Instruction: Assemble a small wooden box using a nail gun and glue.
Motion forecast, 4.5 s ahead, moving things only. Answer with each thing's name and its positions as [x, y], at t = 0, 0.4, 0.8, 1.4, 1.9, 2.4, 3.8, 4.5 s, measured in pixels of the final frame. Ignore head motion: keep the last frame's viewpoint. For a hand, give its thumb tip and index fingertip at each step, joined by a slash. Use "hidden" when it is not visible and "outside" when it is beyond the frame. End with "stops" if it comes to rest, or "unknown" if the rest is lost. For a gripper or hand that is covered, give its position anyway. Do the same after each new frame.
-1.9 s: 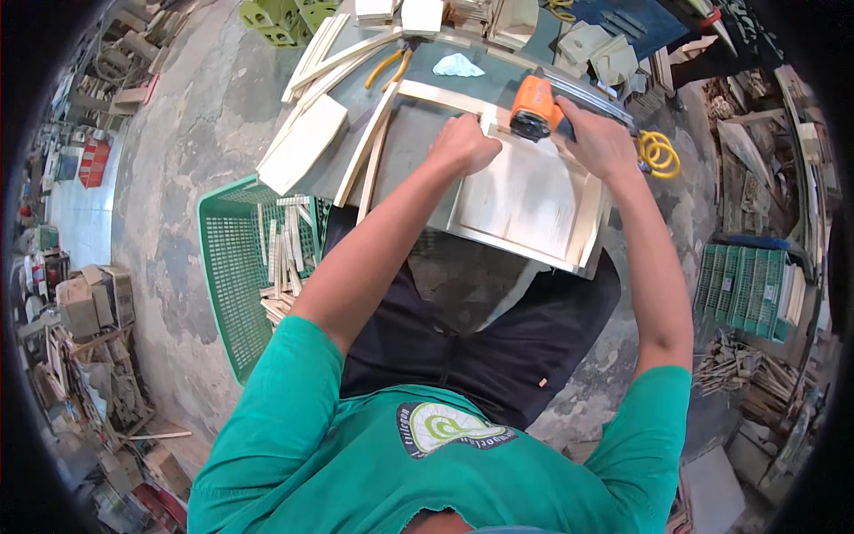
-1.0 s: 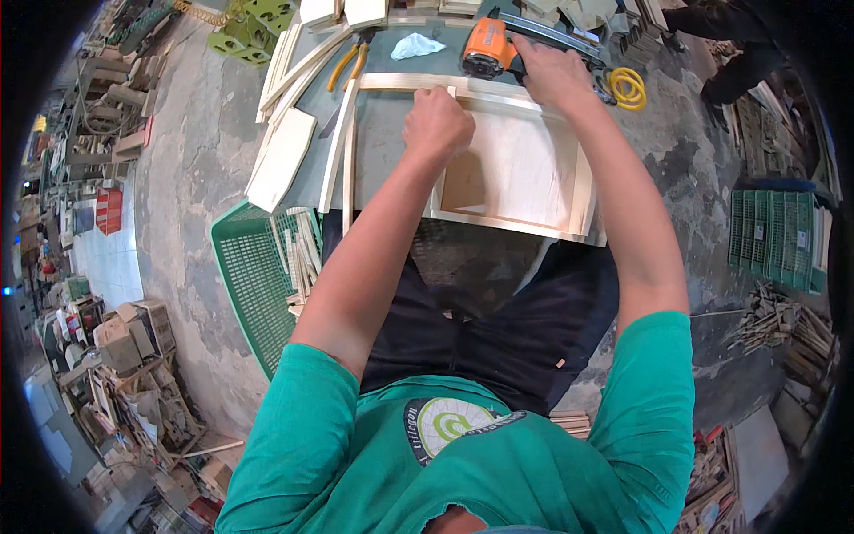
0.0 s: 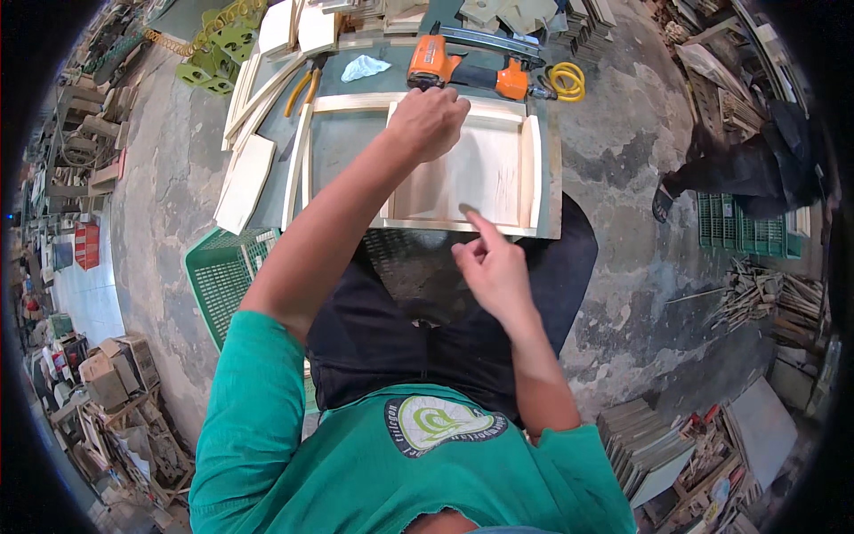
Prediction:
small wooden box: [464, 167] [457, 168] [451, 172] [424, 211] [425, 217] [431, 197] [459, 171] [455, 164]
left hand: [450, 120]/[451, 113] [441, 113]/[440, 106] [376, 145]/[370, 130] [367, 206]/[352, 180] [365, 212]/[348, 180] [353, 205]/[363, 195] [361, 192]/[361, 185] [375, 160]/[380, 156]
right hand: [458, 247]/[468, 213] [453, 240]/[466, 219] [477, 227]/[517, 198] [479, 215]/[494, 177] [484, 222]/[501, 179] [508, 184]/[515, 154] [529, 219]/[556, 177] [507, 239]/[534, 196]

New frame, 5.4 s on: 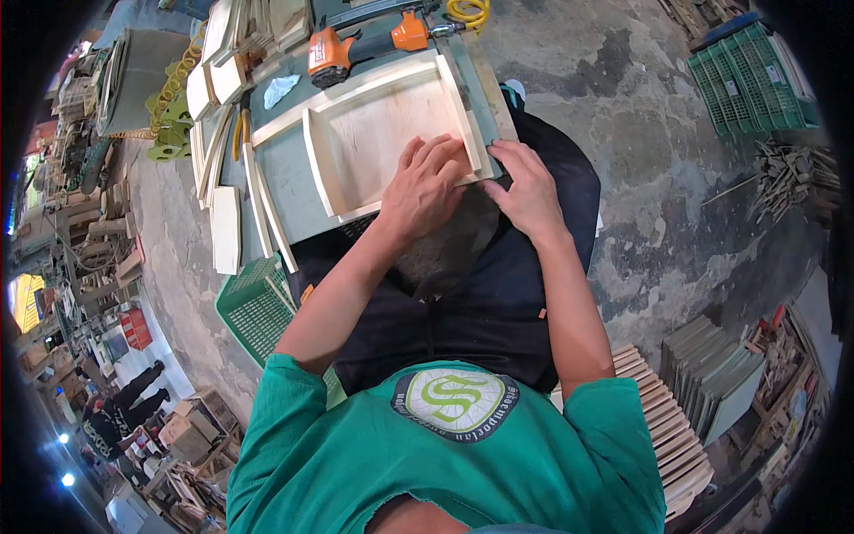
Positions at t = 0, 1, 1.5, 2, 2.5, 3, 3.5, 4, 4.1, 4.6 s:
orange nail gun: [363, 44] [363, 44] [362, 27] [601, 76] [626, 159] [555, 220] [534, 233] stops
left hand: [460, 190]/[456, 172] [465, 188]/[460, 167] [469, 193]/[466, 165] [416, 118]/[417, 93] [386, 84]/[388, 68] [460, 185]/[458, 158] [463, 180]/[462, 118] [471, 176]/[469, 118] stops
right hand: [489, 183]/[492, 149] [374, 53]/[369, 19] [400, 49]/[371, 17] [592, 135]/[598, 87] [605, 207]/[611, 195] [575, 259]/[566, 197] [560, 255]/[533, 214] [553, 243]/[527, 216] stops

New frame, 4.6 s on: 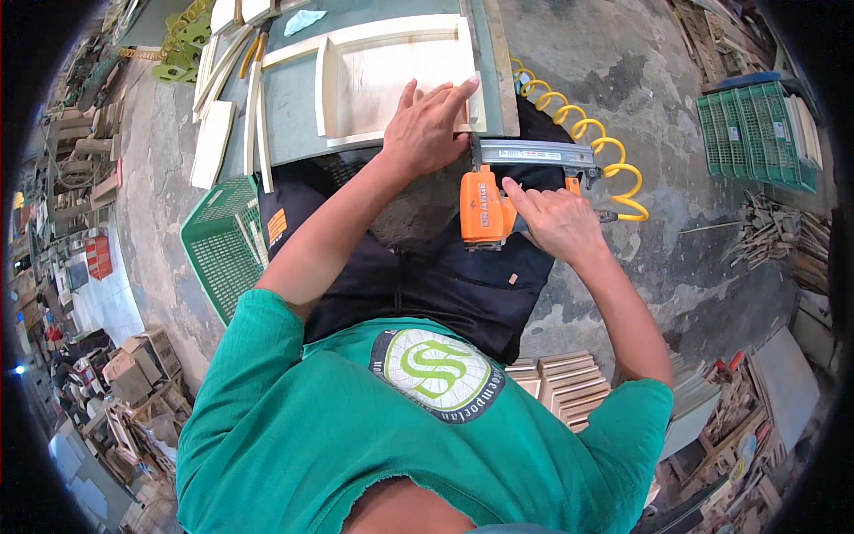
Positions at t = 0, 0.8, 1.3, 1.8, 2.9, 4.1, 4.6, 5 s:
orange nail gun: [507, 196] [508, 196] [516, 199] outside outside stops
left hand: [462, 133]/[472, 80] [461, 134]/[471, 82] [467, 136]/[472, 82] [419, 165]/[416, 161] [361, 151]/[356, 143] [355, 145]/[351, 136] stops
right hand: [533, 213]/[510, 179] [531, 211]/[511, 181] [542, 218]/[522, 183] [488, 27]/outside [360, 110]/[373, 111] [348, 119]/[357, 118] [348, 118]/[359, 117] [376, 138]/[368, 125]

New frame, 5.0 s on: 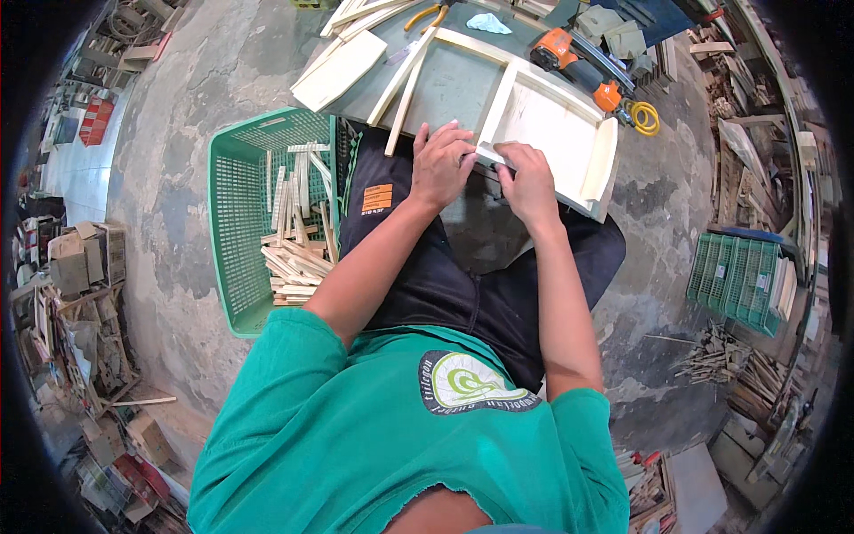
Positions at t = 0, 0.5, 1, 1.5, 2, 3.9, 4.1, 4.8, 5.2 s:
orange nail gun: [580, 67] [580, 67] [580, 67] [580, 67] [580, 67] [482, 218] stops
left hand: [472, 158]/[472, 153] [470, 160]/[472, 153] [466, 159]/[468, 153] [463, 157]/[472, 137] [459, 160]/[491, 121] stops
right hand: [498, 166]/[498, 151] [499, 169]/[497, 155] [497, 170]/[495, 155] [496, 170]/[495, 156] [511, 140]/[518, 122] [502, 253]/[491, 207] [507, 252]/[493, 205] [503, 255]/[493, 208] [500, 253]/[493, 208]

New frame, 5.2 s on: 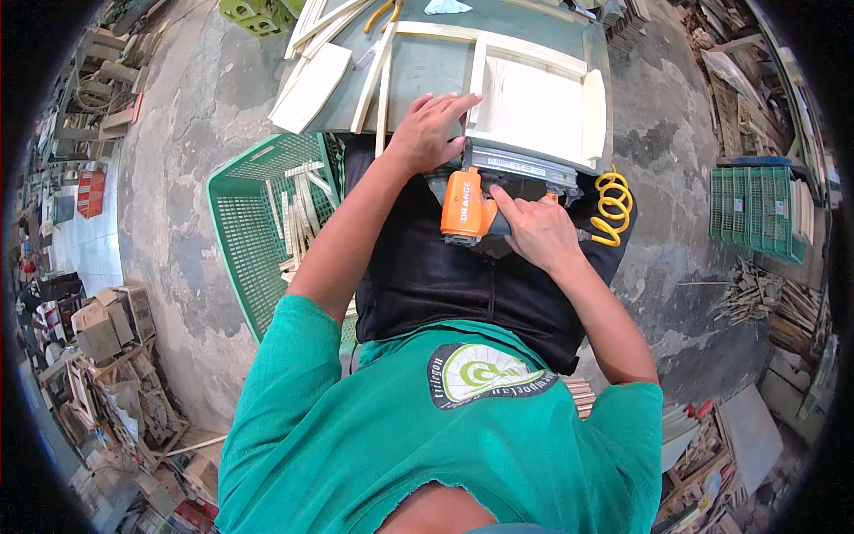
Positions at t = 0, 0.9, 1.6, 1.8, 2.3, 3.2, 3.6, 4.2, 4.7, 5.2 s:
orange nail gun: [488, 199] [563, 23] [543, 17] stops
small wooden box: [535, 103] [535, 103] [535, 103] [533, 103] [533, 108] [581, 194] [601, 194] [612, 107] [503, 57] [510, 78]
thin wooden slat: hidden [337, 24] [337, 24] [337, 24] [337, 24] [337, 24] [341, 12] [502, 119] [488, 117] [488, 117]
left hand: [457, 140]/[476, 95] [467, 140]/[472, 101] [460, 140]/[457, 98] [439, 115]/[435, 102] [394, 103]/[392, 103] [419, 4]/[412, 7] [319, 24]/[314, 26] [466, 115]/[474, 103] [424, 95]/[421, 79] [429, 119]/[422, 109]
right hand: [514, 230]/[495, 186] [582, 56]/[579, 16] [576, 48]/[589, 37] [583, 112]/[594, 105] [593, 131]/[597, 132] [634, 248]/[618, 226] [637, 248]/[613, 222] [646, 188]/[639, 165] [544, 112]/[567, 83] [547, 137]/[551, 138]

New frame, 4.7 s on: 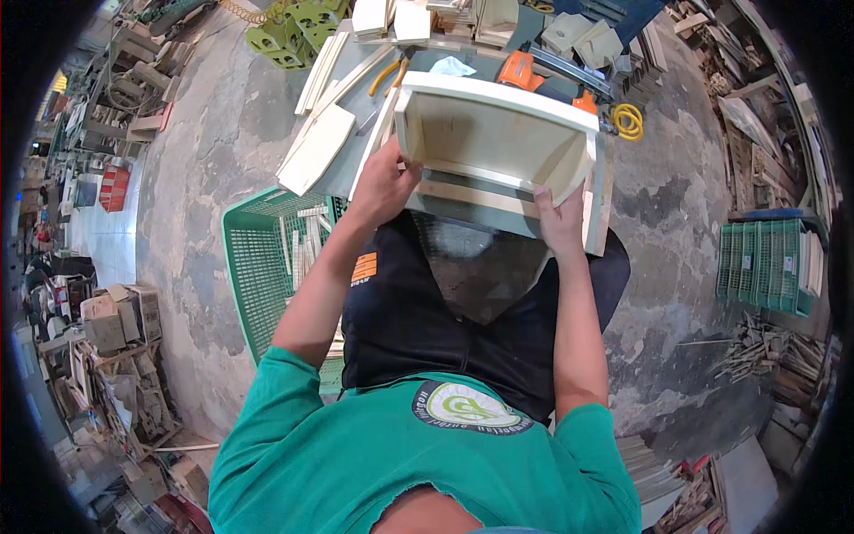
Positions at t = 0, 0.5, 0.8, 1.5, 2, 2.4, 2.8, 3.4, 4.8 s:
small wooden box: [494, 140] [499, 163] stops
small plastic glue bag: [451, 67] [451, 67] [451, 67] [451, 67] [439, 67] [432, 190] [499, 291] [515, 337] [561, 356]
left hand: [422, 166]/[421, 149] [426, 190]/[421, 179] [423, 189]/[417, 180] [395, 132]/[391, 125] [428, 75]/[434, 65] [409, 203]/[413, 188] [466, 278]/[459, 280] [485, 307]/[492, 301] [520, 319]/[511, 316]
right hand: [540, 188]/[568, 155] [543, 212]/[548, 212] [540, 213]/[548, 218] [540, 246]/[548, 229] [496, 292]/[502, 273] [492, 275]/[505, 197] [526, 277]/[506, 238] [500, 324]/[508, 311] [548, 332]/[556, 329]

